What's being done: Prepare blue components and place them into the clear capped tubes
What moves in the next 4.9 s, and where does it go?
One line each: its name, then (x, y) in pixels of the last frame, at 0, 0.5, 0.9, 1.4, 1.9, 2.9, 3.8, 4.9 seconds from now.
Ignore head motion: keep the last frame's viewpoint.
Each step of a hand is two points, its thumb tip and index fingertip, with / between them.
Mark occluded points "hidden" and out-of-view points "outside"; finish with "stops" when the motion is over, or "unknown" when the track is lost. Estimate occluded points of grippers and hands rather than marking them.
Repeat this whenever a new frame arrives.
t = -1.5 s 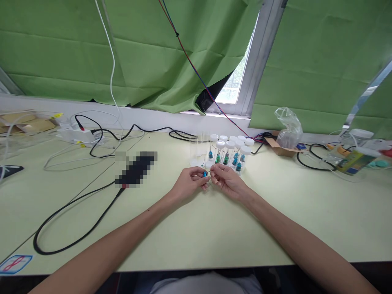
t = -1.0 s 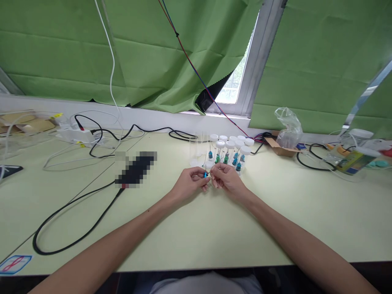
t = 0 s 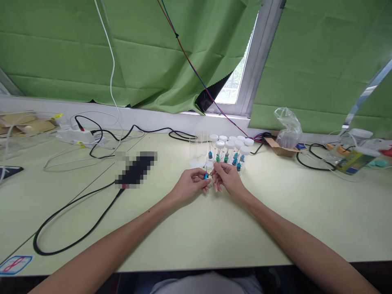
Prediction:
left hand: (214, 180)/(210, 179) (214, 179)/(210, 179) (213, 178)/(210, 177) (212, 176)/(211, 175) (212, 176)/(211, 172) (212, 176)/(210, 174) (213, 175)/(208, 168) (211, 176)/(210, 171)

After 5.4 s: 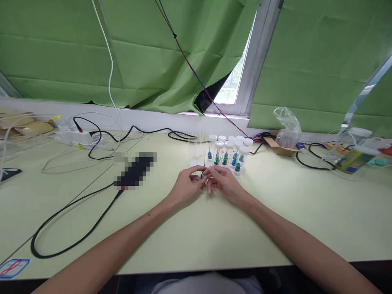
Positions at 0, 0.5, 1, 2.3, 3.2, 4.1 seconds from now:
right hand: (210, 168)/(205, 175) (210, 168)/(204, 175) (210, 169)/(204, 176) (209, 170)/(204, 177) (207, 175)/(206, 175) (207, 172)/(209, 179)

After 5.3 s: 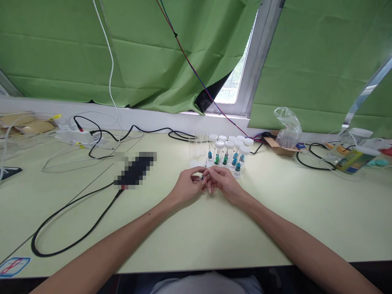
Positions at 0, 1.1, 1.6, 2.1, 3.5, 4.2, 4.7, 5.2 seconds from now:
right hand: (210, 169)/(205, 177) (205, 176)/(207, 179) (205, 174)/(208, 180) (205, 173)/(208, 180) (207, 170)/(209, 181) stops

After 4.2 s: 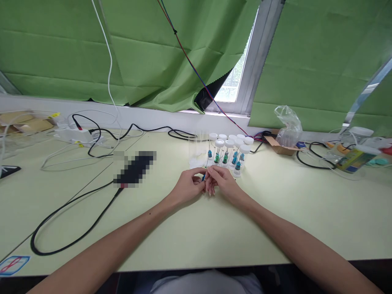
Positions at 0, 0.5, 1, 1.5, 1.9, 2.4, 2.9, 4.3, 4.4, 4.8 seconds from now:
right hand: (208, 168)/(208, 179) (209, 168)/(206, 176) (209, 169)/(203, 173) (206, 172)/(207, 175) (210, 166)/(210, 177) (211, 167)/(206, 172) (206, 171)/(208, 173) (209, 170)/(204, 172) stops

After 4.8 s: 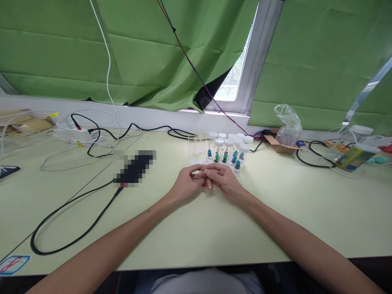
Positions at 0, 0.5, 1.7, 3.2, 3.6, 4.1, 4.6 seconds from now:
right hand: (207, 171)/(203, 171) (207, 172)/(204, 171) (207, 171)/(205, 176) (204, 174)/(204, 180) (204, 174)/(203, 180) (203, 174)/(203, 180) (205, 172)/(205, 176)

